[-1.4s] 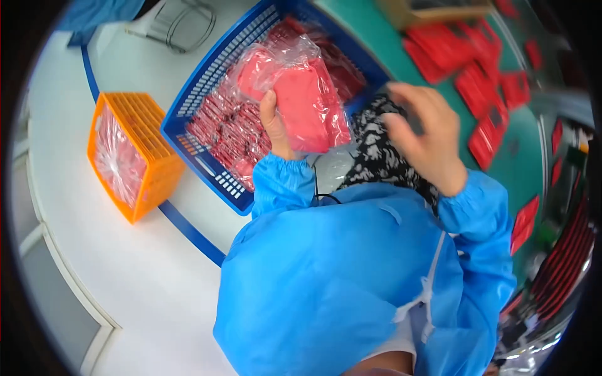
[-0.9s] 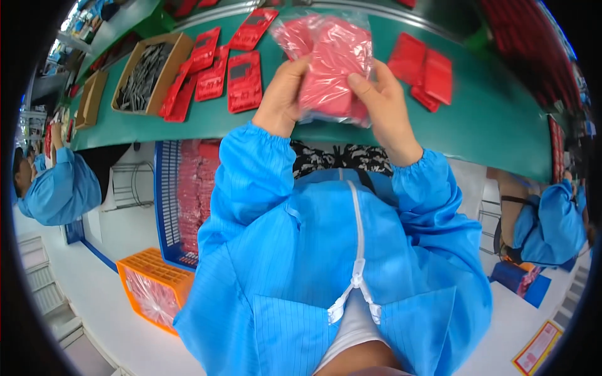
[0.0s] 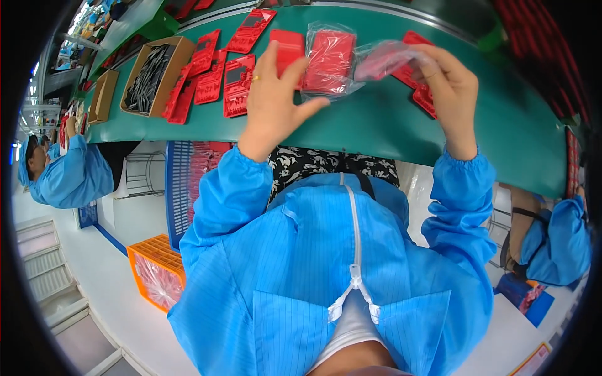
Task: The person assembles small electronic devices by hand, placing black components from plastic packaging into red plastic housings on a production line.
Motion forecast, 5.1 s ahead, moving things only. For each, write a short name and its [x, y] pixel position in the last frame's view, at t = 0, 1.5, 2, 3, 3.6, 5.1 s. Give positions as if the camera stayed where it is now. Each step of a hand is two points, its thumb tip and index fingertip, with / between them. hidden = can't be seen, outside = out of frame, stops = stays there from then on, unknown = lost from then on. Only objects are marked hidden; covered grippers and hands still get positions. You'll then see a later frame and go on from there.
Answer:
clear plastic bags of red housings: hidden [195, 157] [209, 142] [219, 140] [216, 138] [286, 78]
left hand: [317, 94]/[305, 60] [254, 171]/[257, 169] [218, 138]/[219, 146] [234, 136]/[229, 147] [228, 127]/[216, 139] [268, 71]/[287, 59]
right hand: [418, 59]/[411, 49] [411, 174]/[412, 164] [305, 137]/[308, 136] [321, 132]/[343, 130] [373, 128]/[389, 126] [321, 95]/[318, 85]

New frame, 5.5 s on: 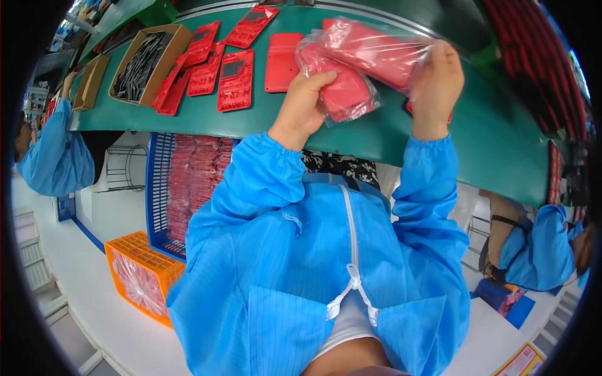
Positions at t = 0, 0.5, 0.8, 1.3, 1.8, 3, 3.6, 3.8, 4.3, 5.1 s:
clear plastic bags of red housings: [357, 68] [375, 67] [395, 50] [463, 96] [393, 119] hidden hidden hidden hidden hidden
red plastic housing: [284, 62] [284, 62] [284, 62] [284, 62] [284, 62] [262, 37] outside outside outside outside
red plastic housing: hidden [411, 39] [411, 39] [411, 39] [411, 39] [396, 26] outside [435, 6] [439, 3] [420, 0]
red plastic housing: hidden hidden hidden hidden hidden hidden [378, 5] [382, 3] outside outside
left hand: [330, 70]/[335, 59] [360, 86]/[341, 43] [373, 79]/[347, 35] [362, 77]/[348, 47] [395, 136]/[410, 121] [249, 56]/[250, 35] outside [380, 7]/outside outside [261, 12]/outside
right hand: [441, 46]/[434, 41] [452, 38]/[450, 33] [438, 14]/[432, 22] [510, 90]/[497, 99] [370, 152]/[380, 134] [401, 44]/[406, 21] outside [442, 5]/outside [435, 23]/[432, 16] [388, 6]/outside

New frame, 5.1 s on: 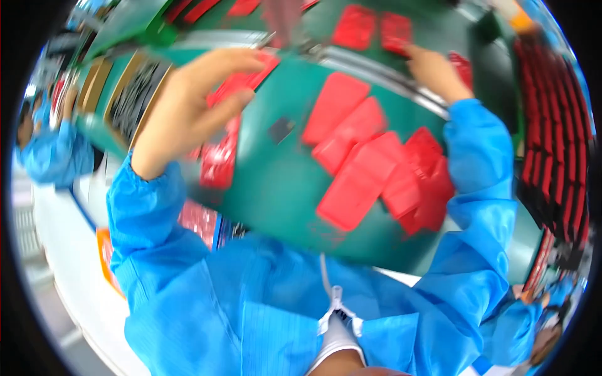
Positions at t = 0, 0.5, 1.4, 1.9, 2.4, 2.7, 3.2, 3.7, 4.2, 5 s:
red plastic housing: [396, 33] [381, 29] [381, 29] [396, 27] hidden hidden hidden hidden hidden hidden
red housing with black insert: [220, 155] [205, 167] [480, 69] [428, 103] stops
left hand: [241, 96]/[257, 70] [224, 184]/[218, 174] [212, 183]/[212, 177] [213, 182]/[214, 175] [204, 196]/[204, 192] [198, 208]/[197, 205] [236, 165]/[233, 172] [240, 145]/[226, 157] [213, 144]/[212, 152] [217, 138]/[210, 153]
right hand: [412, 62]/[409, 49] [243, 159]/[227, 147] [468, 70]/[480, 73] [376, 49]/[378, 43] [217, 242]/[211, 234] [187, 217]/[175, 214] [200, 224]/[194, 216] [223, 213]/[216, 212] [233, 220]/[225, 225] [233, 219]/[226, 222]

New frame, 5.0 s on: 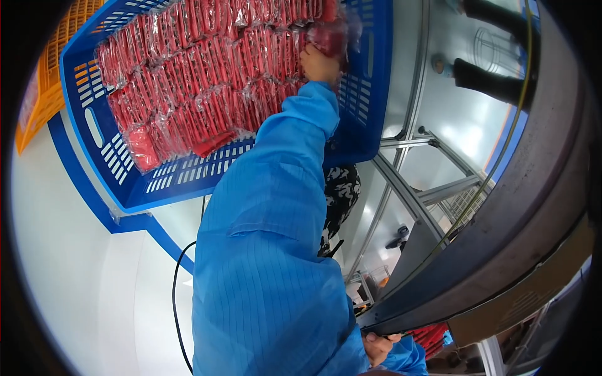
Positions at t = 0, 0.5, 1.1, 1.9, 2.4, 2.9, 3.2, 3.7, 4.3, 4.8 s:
clear plastic bags of red housings: [326, 39] [313, 44] [380, 358] [408, 338] [407, 343] [415, 327] [410, 333] [398, 337] hidden hidden
red plastic housing: hidden hidden hidden hidden hidden hidden hidden hidden [402, 303] [415, 303]
red plastic housing: hidden hidden hidden hidden hidden hidden hidden hidden [423, 303] [414, 312]
left hand: [338, 58]/[307, 47] [323, 58]/[313, 49] [374, 344]/[407, 313] [422, 317]/[423, 320] [421, 317]/[425, 314] [418, 312]/[417, 312] [421, 312]/[421, 305] [419, 317]/[418, 309] [427, 312]/[431, 298] [422, 319]/[431, 305]
right hand: [359, 326]/[363, 335] [349, 344]/[343, 341] [340, 366]/outside [387, 351]/[396, 355] [400, 360]/[403, 361] [394, 339]/[399, 341] [405, 352]/[415, 349] [392, 352]/[397, 353] [288, 287]/[288, 286] [384, 316]/[413, 324]

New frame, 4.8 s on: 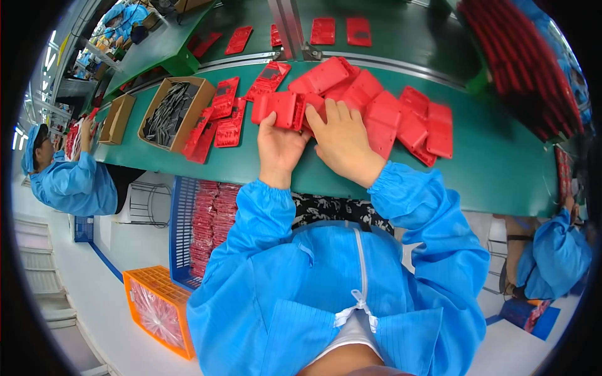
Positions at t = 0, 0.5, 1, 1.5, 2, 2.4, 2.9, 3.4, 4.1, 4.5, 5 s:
red plastic housing: [315, 105] [401, 24] [389, 39] [370, 31] [370, 31] [370, 31] [370, 31] [370, 31] [370, 31] [370, 31] hidden
red plastic housing: [276, 108] [279, 96] [279, 113] [286, 112] [277, 99] [455, 44] [444, 50] [444, 50] [444, 50] hidden hidden
red plastic housing: [297, 113] [305, 119] [299, 142] [288, 141] [277, 139] [283, 117] [286, 119] [318, 127] stops
red plastic housing: hidden hidden hidden hidden [426, 41] [426, 41] [413, 32] [379, 36] [379, 36] [379, 36] hidden
small flat black component: hidden hidden hidden hidden hidden hidden hidden hidden hidden [216, 112] [355, 159]
left hand: [274, 111]/[289, 95] [269, 109]/[286, 98] [267, 125]/[288, 116] [284, 128]/[291, 117] [280, 130]/[279, 113] [278, 121]/[281, 108] [282, 122]/[284, 109] [307, 129]/[293, 108] [176, 124]/[173, 123] [205, 119]/[211, 116] [313, 133]/[291, 113]
right hand: [322, 145]/[315, 105] [386, 17]/[392, 12] [382, 35]/[399, 31] [409, 32]/[413, 21] [305, 119]/[294, 92] [456, 48]/[460, 45] [422, 44]/[417, 35] [386, 130]/[374, 115] [327, 187]/[314, 179] [313, 186]/[307, 177] [362, 164]/[359, 160]

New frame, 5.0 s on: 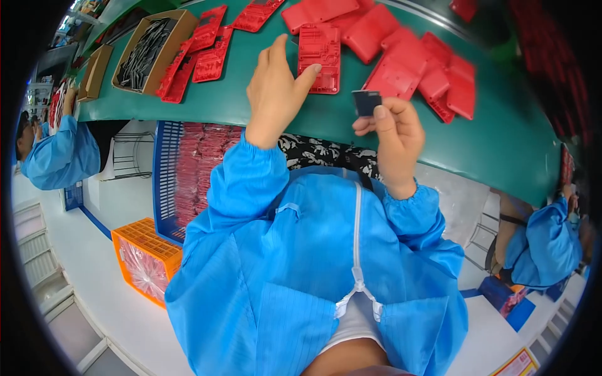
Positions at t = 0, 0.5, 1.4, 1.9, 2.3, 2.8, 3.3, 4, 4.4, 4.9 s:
red plastic housing: [319, 58] [311, 108] [291, 108] [290, 111] [295, 111] [279, 100] [306, 96] [308, 89] [273, 75] [281, 13]
small flat black component: [367, 102] [314, 127] [316, 124] [315, 124] [320, 125] [304, 111] hidden hidden [269, 62] outside
red plastic housing: [320, 9] [320, 9] [320, 9] [320, 9] [320, 9] [320, 9] [320, 9] [320, 9] [311, 16] outside
left hand: [315, 68]/[288, 42] [289, 105]/[295, 96] [250, 73]/[301, 64] [255, 80]/[303, 73] [258, 79]/[303, 73] [230, 84]/[284, 65] [303, 105]/[300, 88] [304, 85]/[301, 78] [259, 63]/[268, 65] outside
right hand: [377, 110]/[372, 104] [344, 123]/[343, 116] [327, 112]/[322, 107] [330, 114]/[324, 107] [329, 115]/[321, 108] [313, 139]/[317, 105] [330, 103]/[323, 89] [326, 92]/[323, 77] [331, 25]/outside outside

